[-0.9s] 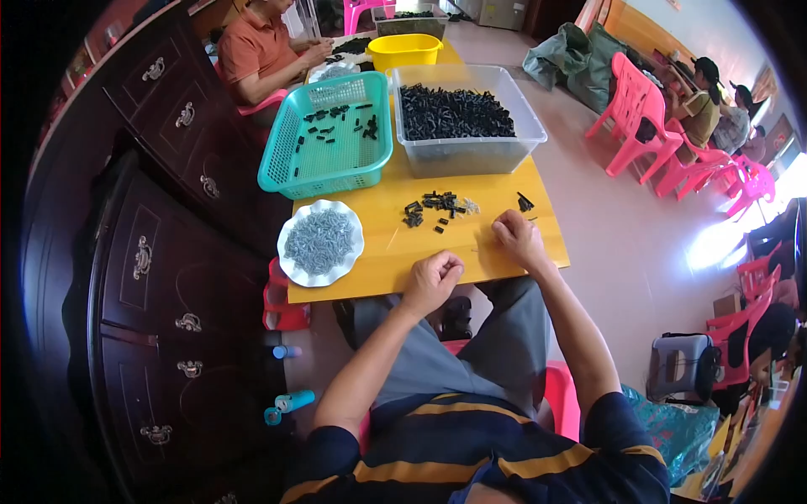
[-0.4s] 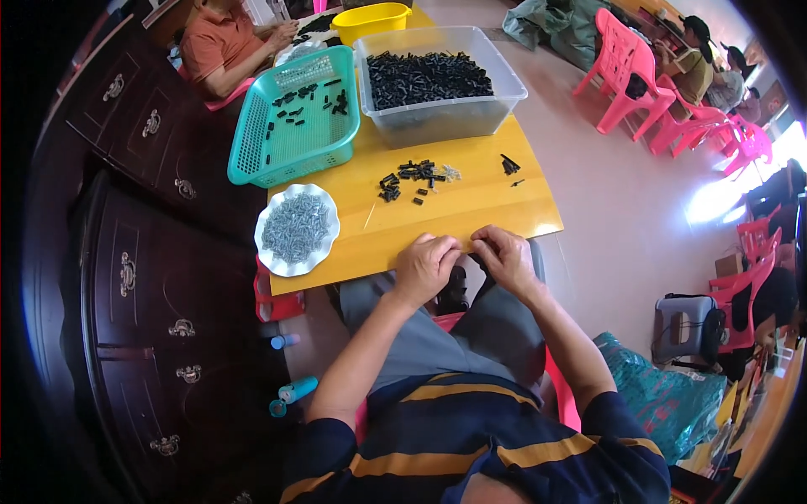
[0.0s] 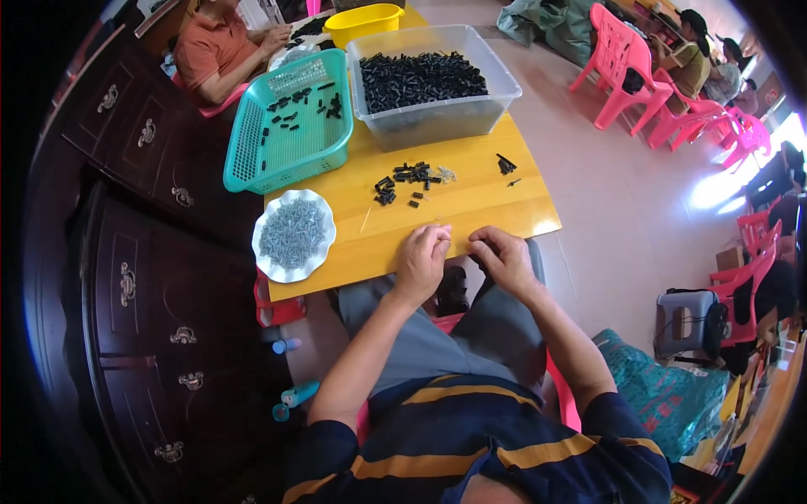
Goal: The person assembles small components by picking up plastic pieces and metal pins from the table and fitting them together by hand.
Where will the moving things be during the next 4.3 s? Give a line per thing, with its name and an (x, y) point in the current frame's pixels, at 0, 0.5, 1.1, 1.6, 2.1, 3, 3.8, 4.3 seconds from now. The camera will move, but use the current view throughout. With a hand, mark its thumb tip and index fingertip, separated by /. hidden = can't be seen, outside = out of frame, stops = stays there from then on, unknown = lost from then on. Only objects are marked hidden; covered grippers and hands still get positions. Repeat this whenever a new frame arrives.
small black plastic piece: hidden hidden (468, 250) (461, 262) (456, 271) (444, 272) (459, 263) (463, 265)
small black plastic insert: hidden hidden hidden hidden hidden (399, 219) (455, 263) (460, 263)
left hand: (445, 239)/(444, 236) (439, 240)/(438, 237) (456, 253)/(454, 250) (457, 262)/(454, 260) (374, 210)/(371, 198) (391, 220)/(387, 219) (452, 268)/(447, 261) (453, 273)/(453, 269)
right hand: (475, 244)/(476, 240) (479, 239)/(476, 236) (483, 242)/(469, 243) (469, 257)/(463, 256) (466, 265)/(460, 266) (453, 269)/(447, 267) (468, 263)/(464, 257) (471, 262)/(465, 260)

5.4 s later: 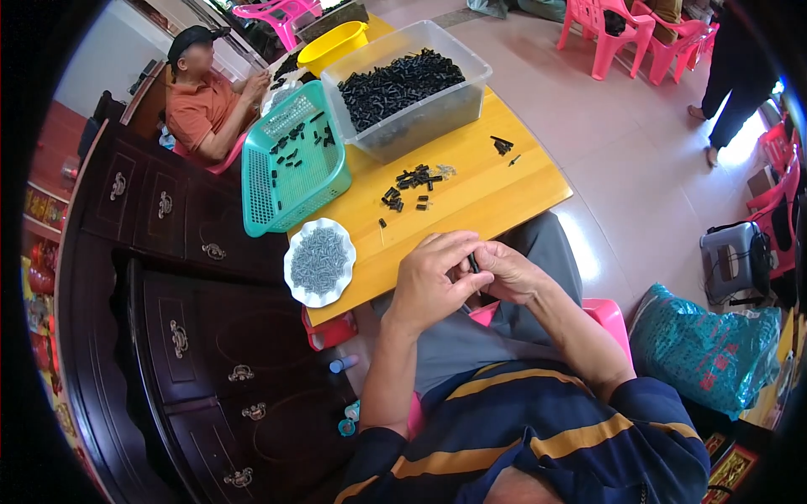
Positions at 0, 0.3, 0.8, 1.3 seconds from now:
left hand: (485, 279)/(479, 244) (475, 262)/(464, 248) (476, 263)/(463, 258) (468, 266)/(456, 261)
right hand: (481, 247)/(459, 262) (479, 233)/(449, 247) stops

